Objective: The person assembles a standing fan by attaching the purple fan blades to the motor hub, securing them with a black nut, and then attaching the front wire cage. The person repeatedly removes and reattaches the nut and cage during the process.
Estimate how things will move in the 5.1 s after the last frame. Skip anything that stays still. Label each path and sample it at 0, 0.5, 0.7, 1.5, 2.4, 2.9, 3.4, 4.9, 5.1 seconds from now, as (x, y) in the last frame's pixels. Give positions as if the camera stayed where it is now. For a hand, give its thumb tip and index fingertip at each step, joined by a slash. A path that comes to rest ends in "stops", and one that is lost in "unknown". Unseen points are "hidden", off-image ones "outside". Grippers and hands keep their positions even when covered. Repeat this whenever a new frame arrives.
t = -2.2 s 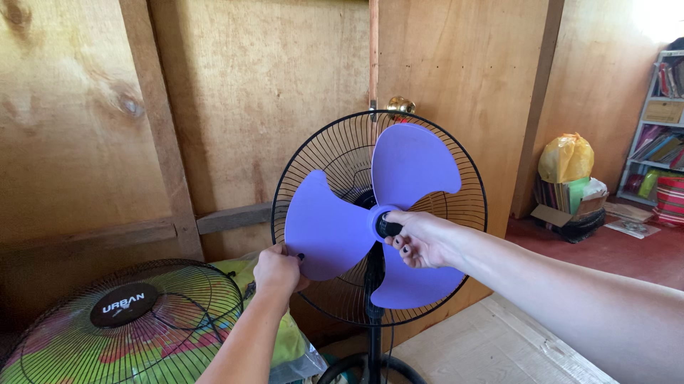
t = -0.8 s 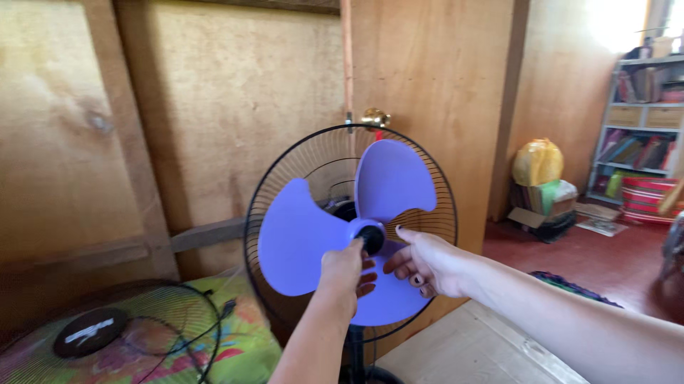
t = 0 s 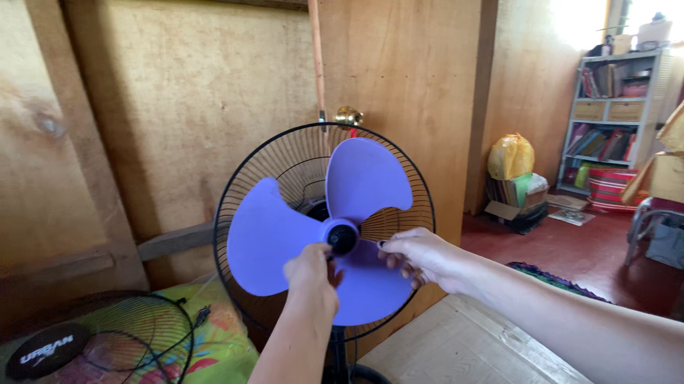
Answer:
black round nut: (341, 239) (350, 234) (354, 233) (356, 234) (355, 233) (356, 234) (357, 232) (316, 230) (290, 244)
left hand: (326, 248)/(325, 251) (244, 258)/(244, 253) (250, 270)/(256, 267) (257, 296)/(264, 291) (259, 297)/(266, 292) (260, 298)/(266, 293) (286, 251)/(290, 258) (280, 235)/(290, 237) (253, 251)/(263, 248)
right hand: (384, 247)/(384, 260) (353, 243)/(357, 231) (354, 244)/(361, 230) (366, 225)/(368, 258) (350, 239)/(368, 238) (348, 241)/(362, 252) (361, 238)/(348, 243) (339, 237)/(323, 215) (315, 248)/(297, 235)

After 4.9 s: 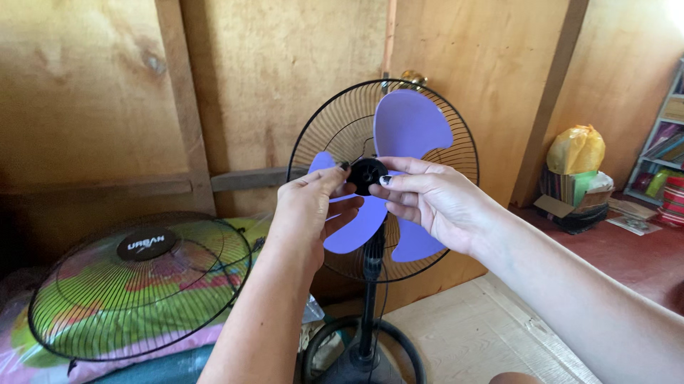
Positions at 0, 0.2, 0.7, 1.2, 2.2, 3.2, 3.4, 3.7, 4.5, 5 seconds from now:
black round nut: (368, 176) (341, 185) (330, 185) (372, 195) (435, 204) (283, 203) (219, 214) (107, 239) (240, 192) (404, 179)
left hand: (340, 171)/(347, 176) (316, 180)/(324, 181) (305, 190)/(311, 180) (348, 192)/(359, 197) (412, 196)/(423, 210) (270, 199)/(276, 200) (207, 210)/(202, 202) (82, 234)/(99, 221) (216, 194)/(230, 187) (406, 178)/(412, 185)
right hand: (390, 179)/(377, 161) (370, 184)/(354, 173) (357, 185)/(343, 182) (399, 182)/(386, 181) (458, 205)/(443, 201) (306, 194)/(300, 196) (249, 206)/(238, 205) (143, 233)/(123, 228) (272, 188)/(257, 185) (423, 191)/(410, 174)

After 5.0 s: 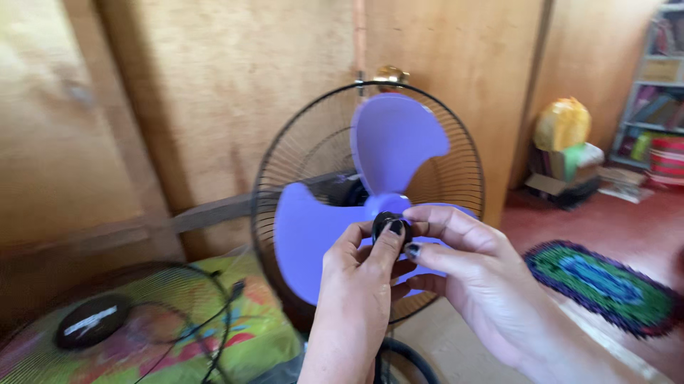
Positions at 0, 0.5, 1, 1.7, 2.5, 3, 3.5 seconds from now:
purple fan blade: (387, 211) (387, 211) (387, 211) (387, 211) (387, 211) (375, 218) (374, 222)
black round nut: (391, 230) (425, 235) (258, 266) (82, 333) (71, 318) stops
left hand: (393, 225)/(401, 230) (426, 228)/(415, 231) (258, 270)/(259, 262) (77, 316)/(57, 328) (272, 202)/(267, 200) (375, 232)/(355, 213) (375, 236)/(356, 216)
right hand: (419, 246)/(398, 221) (454, 241)/(437, 224) (294, 262)/(283, 256) (194, 304)/(191, 304) (389, 232)/(381, 222) (389, 227)/(383, 211) (381, 231)/(379, 219)

